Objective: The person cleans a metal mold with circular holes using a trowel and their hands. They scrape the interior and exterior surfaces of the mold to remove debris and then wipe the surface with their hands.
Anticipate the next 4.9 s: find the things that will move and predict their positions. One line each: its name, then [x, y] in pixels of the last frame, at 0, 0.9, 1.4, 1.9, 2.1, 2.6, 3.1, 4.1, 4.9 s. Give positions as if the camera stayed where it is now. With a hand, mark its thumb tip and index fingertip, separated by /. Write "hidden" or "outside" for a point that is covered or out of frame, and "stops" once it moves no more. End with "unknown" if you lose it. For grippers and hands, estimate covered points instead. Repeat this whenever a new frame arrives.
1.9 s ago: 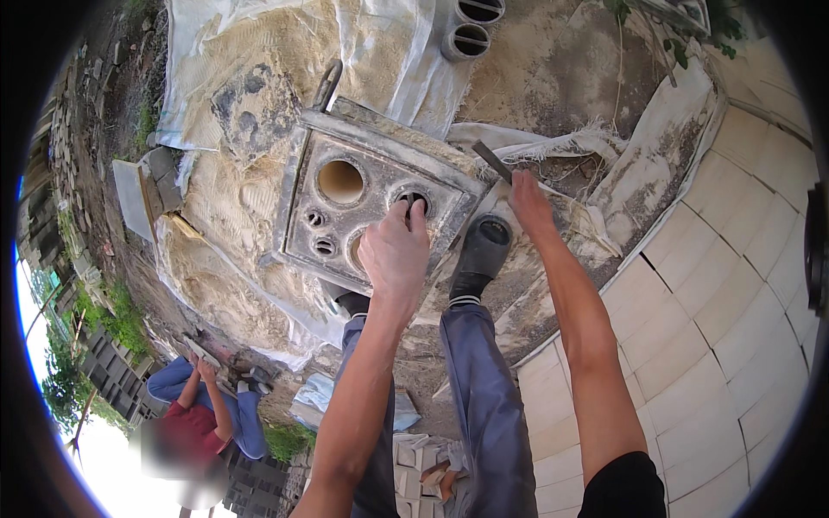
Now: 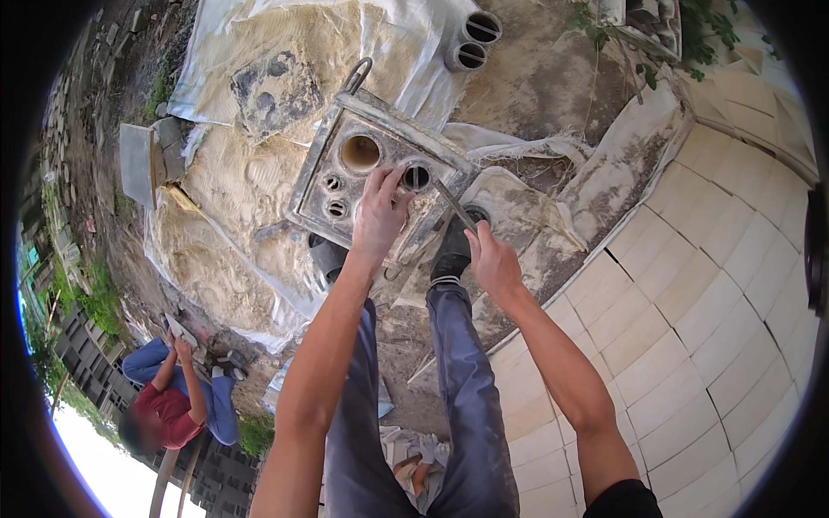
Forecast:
flat metal trowel: [457, 208] [504, 199] [497, 206] [467, 204] [461, 204] [473, 172] [475, 155] [482, 154] [481, 138]
left hand: [414, 197]/[404, 167] [465, 238]/[471, 250] [440, 245]/[430, 218] [420, 215]/[403, 178] [420, 217]/[404, 180] [422, 213]/[407, 175] [439, 202]/[398, 179] [430, 193]/[399, 174] [429, 200]/[404, 179]
right hand: [468, 238]/[480, 235] [501, 213]/[505, 188] [489, 229]/[494, 229] [475, 226]/[487, 218] [474, 227]/[486, 220] [470, 190]/[489, 187] [471, 170]/[495, 180] [483, 168]/[510, 178] [497, 143]/[490, 133]

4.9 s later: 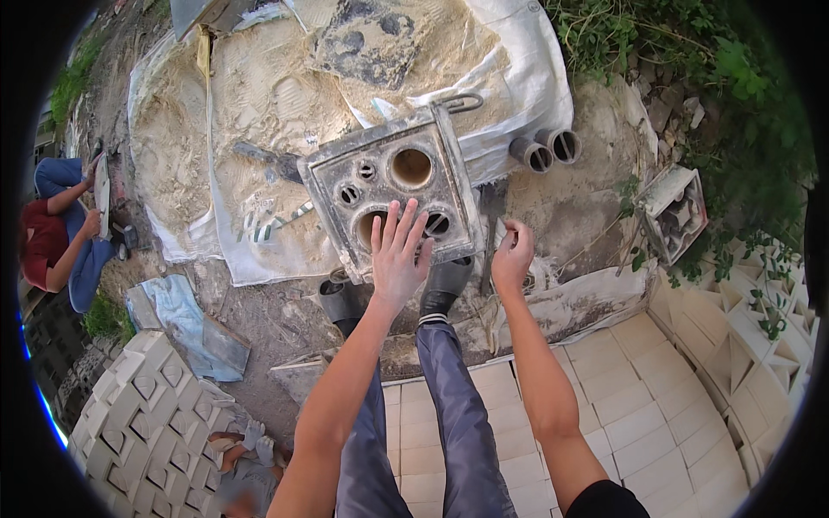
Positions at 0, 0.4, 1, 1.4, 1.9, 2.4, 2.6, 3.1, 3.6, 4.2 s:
left hand: [426, 242]/[423, 212] [393, 232]/[372, 202] [386, 216]/[355, 187] [409, 185]/[395, 144] [434, 177]/[429, 138] [431, 179]/[433, 140] [414, 177]/[416, 140] [417, 199]/[428, 161] [378, 149]/[359, 117] [332, 146]/[325, 142]
right hand: [504, 235]/[506, 223] [441, 251]/[436, 229] [458, 232]/[455, 230] [436, 237]/[443, 229] [443, 226]/[445, 230] [443, 229]/[443, 230] [421, 226]/[421, 224] [427, 237]/[424, 229] [404, 221]/[413, 221] [431, 229]/[437, 232]

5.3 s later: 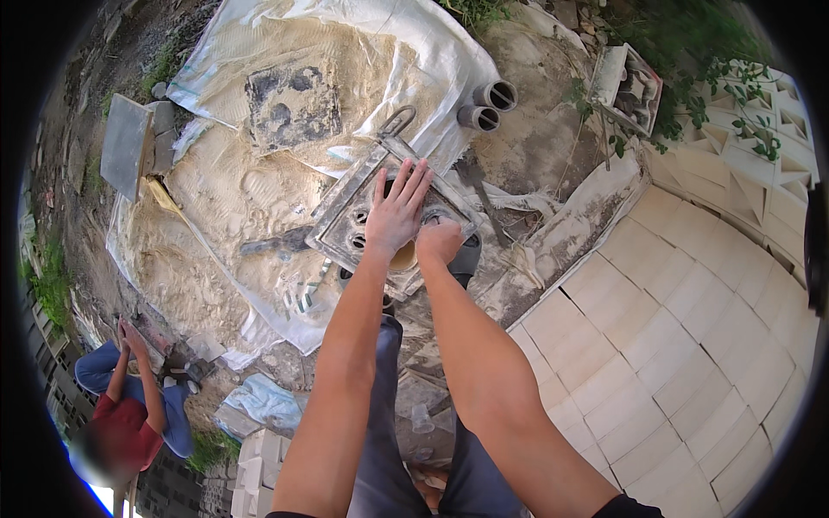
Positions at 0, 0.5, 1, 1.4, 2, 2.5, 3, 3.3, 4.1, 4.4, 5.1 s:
flat metal trowel: [481, 192] [481, 192] [481, 192] [481, 192] [481, 192] [481, 192] [476, 179] [480, 180] [538, 253] [528, 267] [529, 253]
left hand: [420, 202]/[430, 170] [418, 204]/[432, 172] [419, 203]/[432, 171] [421, 202]/[434, 170] [414, 204]/[429, 176] [433, 226]/[429, 187] [411, 216]/[424, 188] [416, 216]/[425, 196] [484, 271]/[471, 260] [504, 261]/[503, 239] [504, 242]/[493, 215]
right hand: [433, 222]/[432, 227] [434, 223]/[440, 227] [434, 224]/[435, 225] [432, 222]/[431, 218] [422, 230]/[426, 227] [496, 218]/[494, 218] [479, 200]/[483, 188] [486, 198]/[494, 193] [521, 266]/[508, 244] [524, 271]/[512, 246] [510, 255]/[502, 232]

